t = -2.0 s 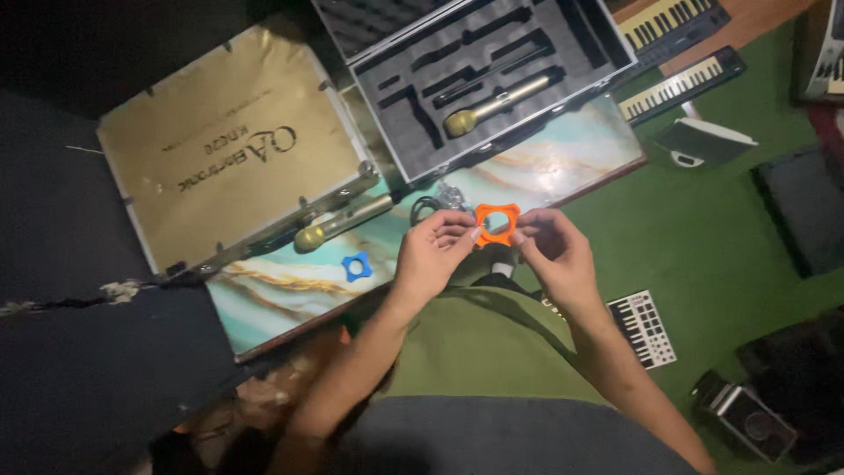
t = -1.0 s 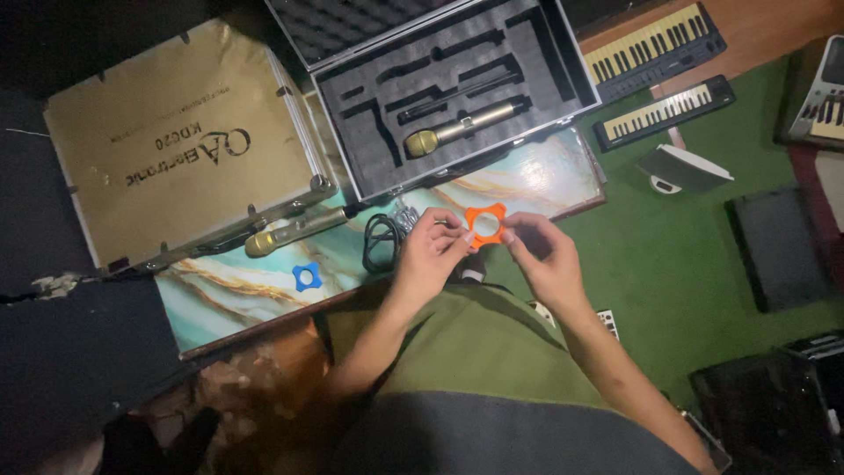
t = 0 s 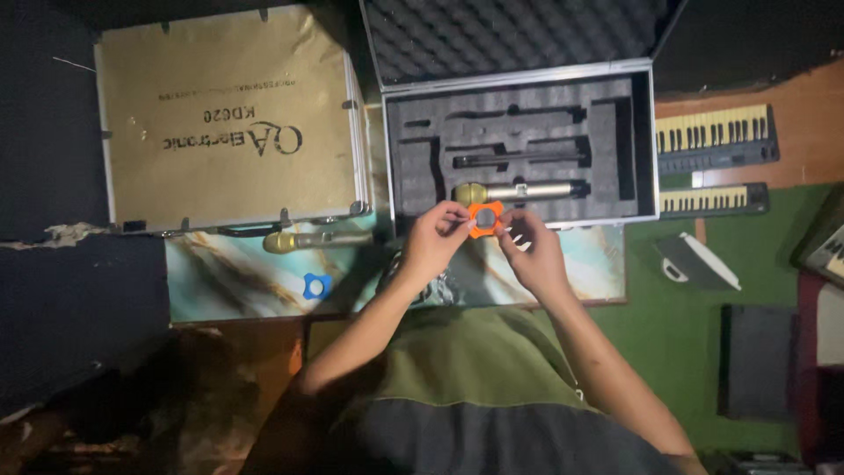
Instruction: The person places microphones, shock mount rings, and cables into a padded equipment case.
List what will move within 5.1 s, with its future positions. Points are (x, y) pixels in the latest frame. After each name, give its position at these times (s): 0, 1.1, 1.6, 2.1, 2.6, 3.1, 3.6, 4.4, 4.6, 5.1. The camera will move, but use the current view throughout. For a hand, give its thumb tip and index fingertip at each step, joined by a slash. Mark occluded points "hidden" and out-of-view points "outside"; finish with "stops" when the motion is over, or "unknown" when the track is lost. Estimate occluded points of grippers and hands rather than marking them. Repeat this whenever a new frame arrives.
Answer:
orange microphone ring: (485, 219) (480, 164) (482, 162) (473, 165) stops
left hand: (472, 225)/(467, 219) (470, 161)/(466, 157) (472, 168)/(465, 157) (477, 190)/(467, 170) (511, 319)/(497, 265) (459, 376)/(431, 338) (360, 434)/(324, 414) (209, 433)/(190, 413) (218, 405)/(203, 387) (295, 305)/(290, 298)
right hand: (498, 231)/(504, 222) (491, 167)/(496, 161) (493, 167)/(498, 158) (528, 188)/(532, 176) (581, 286)/(587, 245) (538, 313)/(530, 280) (437, 350)/(419, 326) (301, 389)/(295, 365) (304, 375)/(302, 350) (336, 303)/(340, 295)

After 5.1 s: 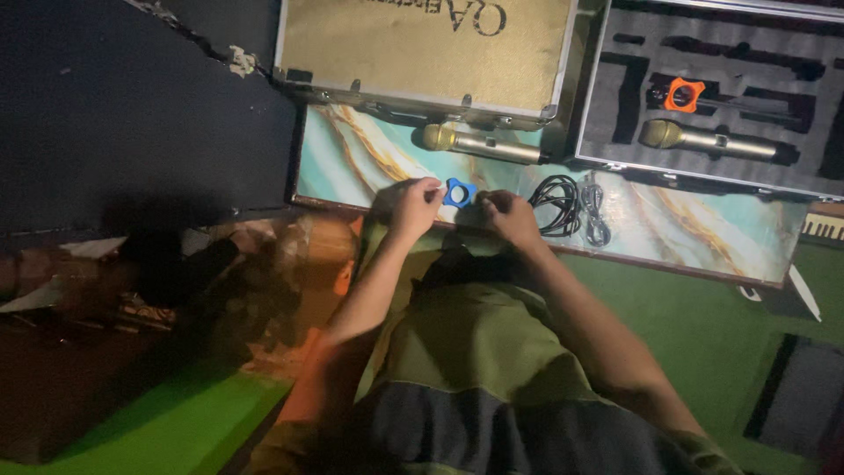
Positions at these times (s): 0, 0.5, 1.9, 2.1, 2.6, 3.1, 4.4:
blue microphone ring: (459, 194) (466, 195) (594, 249) (650, 269) (810, 316) (837, 291) (741, 151)
left hand: (445, 190)/(439, 183) (456, 196)/(452, 188) (585, 275)/(585, 243) (656, 296)/(655, 266) outside outside (755, 151)/(752, 138)
right hand: (487, 203)/(489, 198) (478, 203)/(485, 193) (632, 289)/(641, 268) (706, 318)/(713, 297) outside outside (789, 160)/(793, 151)

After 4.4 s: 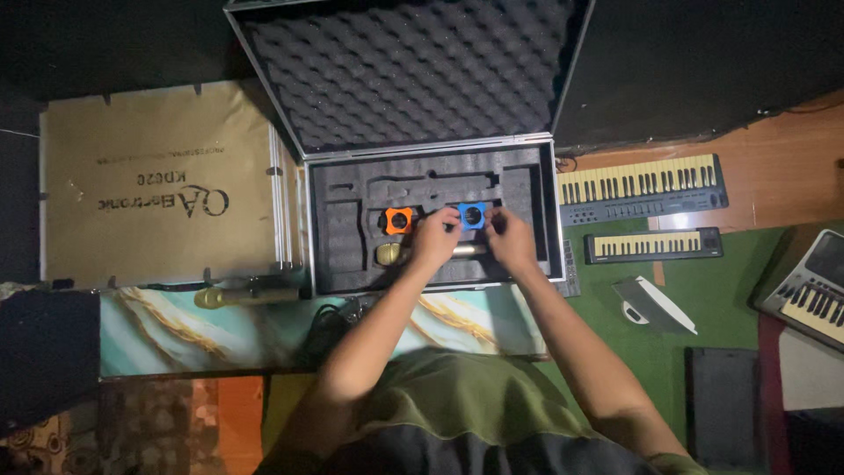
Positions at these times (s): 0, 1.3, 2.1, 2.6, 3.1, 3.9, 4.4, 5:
left hand: (460, 226)/(456, 214) (446, 293)/(437, 257) outside/(361, 443) outside outside outside outside (224, 464)/(236, 419)
right hand: (487, 226)/(489, 216) (505, 271)/(512, 243) (521, 418)/(512, 371) outside/(396, 445) outside outside/(259, 465) (264, 457)/(259, 430) (328, 471)/(340, 442)

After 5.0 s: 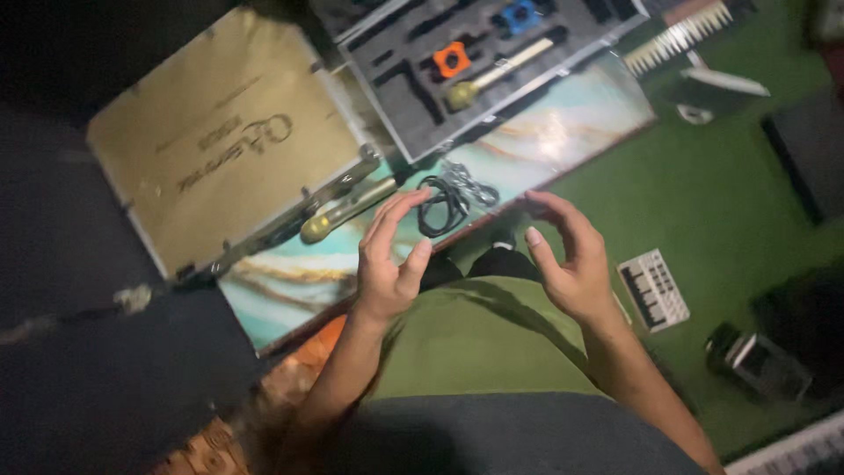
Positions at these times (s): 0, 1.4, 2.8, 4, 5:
left hand: (428, 239)/(419, 194) (627, 268)/(632, 212) (327, 349)/(314, 308) (312, 179)/(291, 147) (304, 171)/(282, 140)
right hand: (530, 235)/(532, 198) (723, 298)/(749, 262) (436, 324)/(431, 291) (405, 155)/(399, 125) (402, 142)/(396, 114)

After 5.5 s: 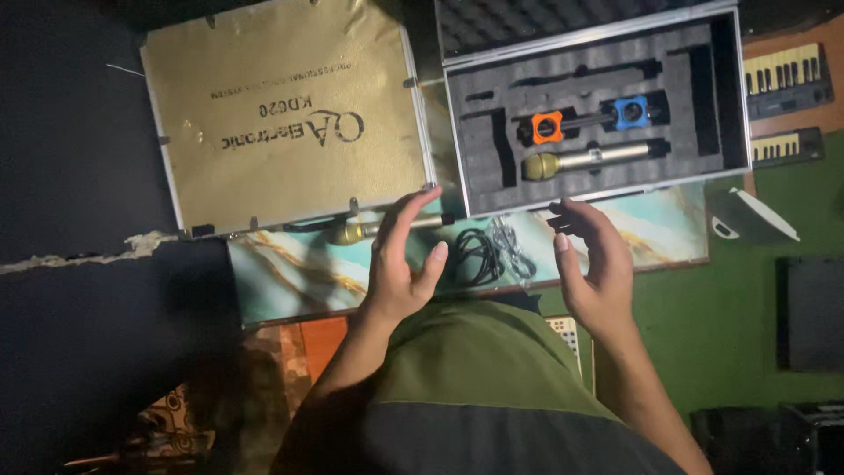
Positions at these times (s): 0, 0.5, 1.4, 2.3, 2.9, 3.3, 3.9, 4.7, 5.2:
left hand: (443, 243)/(430, 192) (409, 351)/(398, 297) (466, 282)/(460, 262) (464, 263)/(465, 261) (467, 264)/(466, 266) (473, 264)/(476, 258) (476, 264)/(480, 262) (471, 253)/(473, 252) (469, 250)/(473, 253)
right hand: (561, 238)/(567, 203) (540, 341)/(553, 306) (496, 281)/(505, 271) (492, 287)/(502, 282) (486, 299)/(496, 304) (494, 289)/(507, 289) (501, 282)/(491, 273) (494, 289)/(492, 267) (487, 293)/(498, 275)

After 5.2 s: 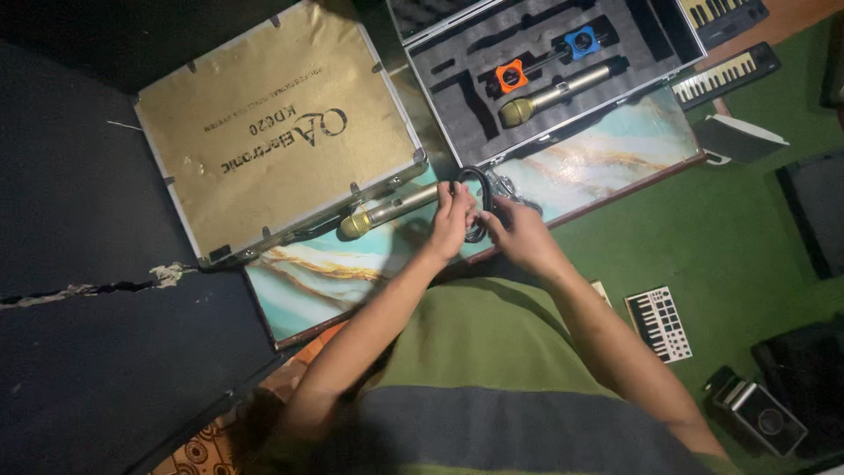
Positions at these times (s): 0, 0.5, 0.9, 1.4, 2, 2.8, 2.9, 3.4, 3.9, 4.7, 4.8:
coiled black cable: (473, 202) (469, 198) (476, 191) (495, 154) (486, 125) (471, 126) stops
left hand: (458, 184)/(463, 190) (454, 182)/(462, 191) (464, 181)/(472, 182) (488, 157)/(476, 150) (482, 121)/(468, 122) (459, 116)/(453, 119) (458, 118)/(452, 119) (459, 116)/(455, 114) (509, 108)/(492, 74) (420, 252)/(375, 200) (381, 278)/(337, 229)
right hand: (484, 214)/(490, 197) (482, 208)/(482, 215) (488, 197)/(488, 206) (516, 150)/(516, 158) (506, 113)/(509, 115) (483, 119)/(495, 122) (484, 118)/(494, 116) (493, 121)/(492, 121) (518, 108)/(512, 79) (503, 205)/(486, 163) (469, 214)/(450, 175)

